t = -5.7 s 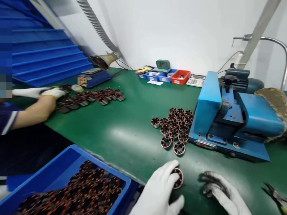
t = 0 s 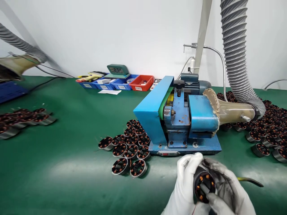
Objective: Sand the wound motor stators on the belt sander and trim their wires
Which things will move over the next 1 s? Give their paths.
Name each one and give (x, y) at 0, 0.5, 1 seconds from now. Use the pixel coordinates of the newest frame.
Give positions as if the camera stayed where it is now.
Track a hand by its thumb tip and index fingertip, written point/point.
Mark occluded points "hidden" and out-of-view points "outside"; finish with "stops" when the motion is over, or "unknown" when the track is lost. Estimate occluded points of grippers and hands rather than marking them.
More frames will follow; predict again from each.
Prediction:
copper-wound motor stator: (204, 186) (201, 209) outside
left hand: (212, 193)/(199, 160) outside/(201, 176) outside/(209, 192)

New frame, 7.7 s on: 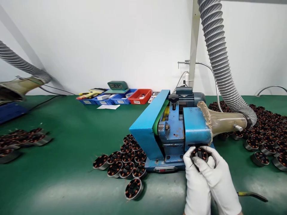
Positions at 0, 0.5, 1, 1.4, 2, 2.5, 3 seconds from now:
copper-wound motor stator: (200, 156) (201, 156) (201, 173) (200, 156) (200, 195) outside (203, 179)
left hand: (188, 150)/(192, 151) (205, 152)/(196, 149) unknown
right hand: (194, 156)/(197, 150) (196, 152)/(198, 149) (199, 181)/(206, 168) (197, 157)/(202, 150) unknown

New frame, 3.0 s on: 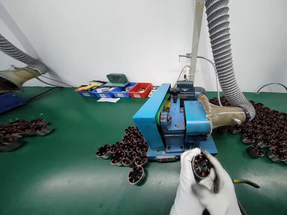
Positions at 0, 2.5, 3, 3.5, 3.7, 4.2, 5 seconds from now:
copper-wound motor stator: (137, 175) (151, 204) outside (194, 183) (199, 169) (202, 147) (198, 192)
left hand: (208, 172)/(198, 154) (153, 208)/(150, 188) outside/(184, 208) unknown

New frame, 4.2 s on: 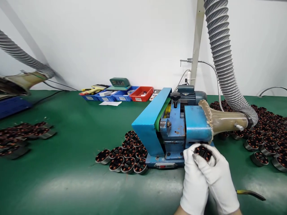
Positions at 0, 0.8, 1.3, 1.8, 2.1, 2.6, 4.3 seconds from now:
copper-wound motor stator: (203, 155) outside outside outside outside (195, 162) hidden
left hand: (202, 156)/(200, 147) (207, 199)/(206, 181) outside/(205, 189) unknown
right hand: (193, 154)/(197, 147) outside/(208, 190) (230, 183)/(223, 178) (218, 184)/(213, 178) (234, 172)/(228, 171) (194, 163)/(198, 151) (209, 187)/(209, 181)

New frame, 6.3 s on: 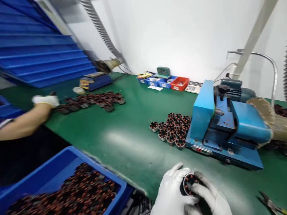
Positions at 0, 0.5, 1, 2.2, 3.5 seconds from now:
copper-wound motor stator: (190, 185) (103, 113) (103, 113) hidden hidden
copper-wound motor stator: (154, 126) (151, 128) (172, 167) hidden (247, 183)
left hand: (186, 193)/(189, 174) (151, 132)/(150, 124) (173, 197)/(173, 166) unknown

